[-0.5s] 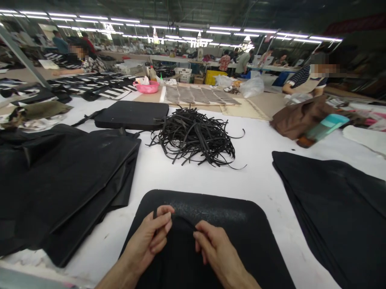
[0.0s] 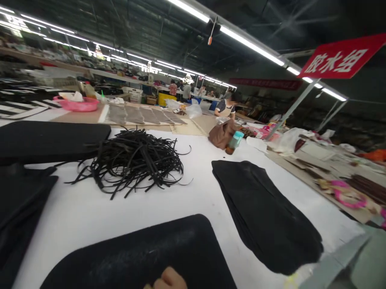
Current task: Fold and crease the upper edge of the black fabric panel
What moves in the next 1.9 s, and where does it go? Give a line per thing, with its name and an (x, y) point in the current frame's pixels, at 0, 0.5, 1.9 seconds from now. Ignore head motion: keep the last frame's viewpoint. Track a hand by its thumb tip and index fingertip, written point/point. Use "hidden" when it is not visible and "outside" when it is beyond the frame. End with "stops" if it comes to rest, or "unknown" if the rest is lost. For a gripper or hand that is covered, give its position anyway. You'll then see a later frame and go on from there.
thin black strip: outside outside (161, 197)
thin black strip: outside outside (109, 215)

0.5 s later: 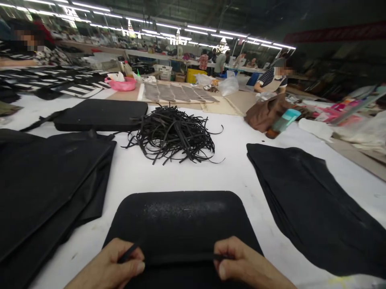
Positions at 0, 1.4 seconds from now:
thin black strip: (180, 259) (193, 170)
thin black strip: (128, 253) (152, 175)
left hand: (146, 262)/(138, 274) (143, 164)/(134, 163)
right hand: (221, 273)/(220, 275) (218, 173)/(212, 168)

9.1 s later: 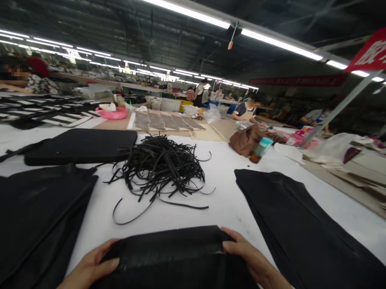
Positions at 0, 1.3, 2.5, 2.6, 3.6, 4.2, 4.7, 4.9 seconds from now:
black fabric panel with rounded corners: (172, 261) outside outside (171, 280) outside stops
thin black strip: (184, 206) (184, 206) (184, 206) (184, 206) (193, 241) (190, 278) (174, 279) (174, 274)
left hand: (120, 256)/(124, 244) outside/(124, 273) outside/(101, 273) (91, 288)/(110, 268) (177, 259)/(188, 231) (145, 288)/outside outside (125, 287)/outside
right hand: (226, 245)/(216, 232) (224, 243)/(221, 228) (227, 242)/(224, 245) (220, 229)/(216, 228) (229, 263)/(214, 261) (235, 266)/(234, 276) (224, 262)/(230, 275) (225, 258)/(228, 271)

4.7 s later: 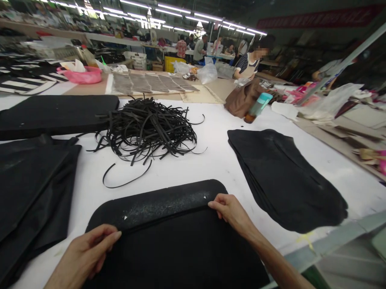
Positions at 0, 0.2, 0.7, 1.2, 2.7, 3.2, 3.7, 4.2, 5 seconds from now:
thin black strip: (166, 218) (166, 215) (164, 213) (163, 211) (165, 212) stops
left hand: (123, 231)/(116, 240) (122, 227)/(114, 239) (122, 225)/(118, 233) (123, 222)/(117, 234) (115, 225)/(116, 231) (114, 226)/(116, 230) (115, 225)/(121, 223) (108, 246)/(129, 227) (143, 235)/(159, 215)
right hand: (211, 203)/(216, 210) (212, 200)/(214, 208) (211, 199)/(212, 206) (210, 199)/(214, 206) (208, 200)/(212, 208) (207, 199)/(212, 208) (208, 198)/(211, 207) (209, 198)/(212, 206) (193, 214)/(183, 208)

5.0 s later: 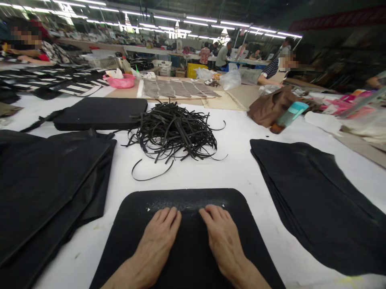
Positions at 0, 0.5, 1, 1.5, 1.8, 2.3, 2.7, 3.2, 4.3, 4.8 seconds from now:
thin black strip: (148, 178) (148, 178) (148, 177) (165, 209) (181, 218) (175, 225) (182, 228) (187, 216) (188, 205) (188, 203)
left hand: (164, 229)/(178, 213) (153, 230)/(168, 215) (132, 185)/(141, 184) (154, 211)/(159, 217) (152, 216)/(155, 222) (159, 229)/(165, 231) (153, 227)/(157, 230) (145, 217)/(144, 222) (144, 204)/(144, 208) (146, 204)/(144, 208)
right hand: (212, 219)/(202, 211) (221, 225)/(208, 211) (211, 209)/(207, 203) (174, 208)/(172, 211) (208, 213)/(207, 222) (196, 225)/(185, 213) (209, 224)/(208, 231) (228, 210)/(227, 215) (223, 200)/(228, 209) (224, 199)/(227, 208)

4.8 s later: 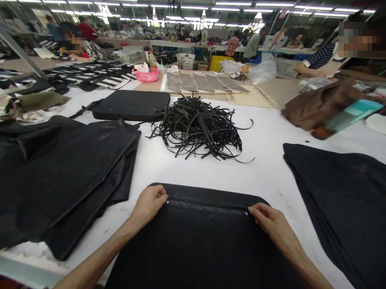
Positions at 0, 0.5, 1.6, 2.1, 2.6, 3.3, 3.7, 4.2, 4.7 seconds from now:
thin black strip: (208, 204) (207, 204) (207, 203) (207, 202) (207, 203) (205, 202) (206, 203) (201, 200) (201, 200)
left hand: (166, 196)/(164, 200) (164, 196)/(163, 200) (161, 212)/(183, 201) (163, 211)/(183, 201) (171, 212)/(184, 201) (189, 213)/(211, 203) (170, 215)/(187, 203) (173, 215)/(187, 201) (157, 213)/(169, 203)
right hand: (248, 207)/(251, 217) (249, 205)/(251, 216) (251, 207)/(252, 216) (251, 208)/(253, 216) (251, 210)/(254, 214) (235, 223)/(217, 204) (241, 225)/(227, 208) (219, 221)/(208, 204) (254, 217)/(241, 210)

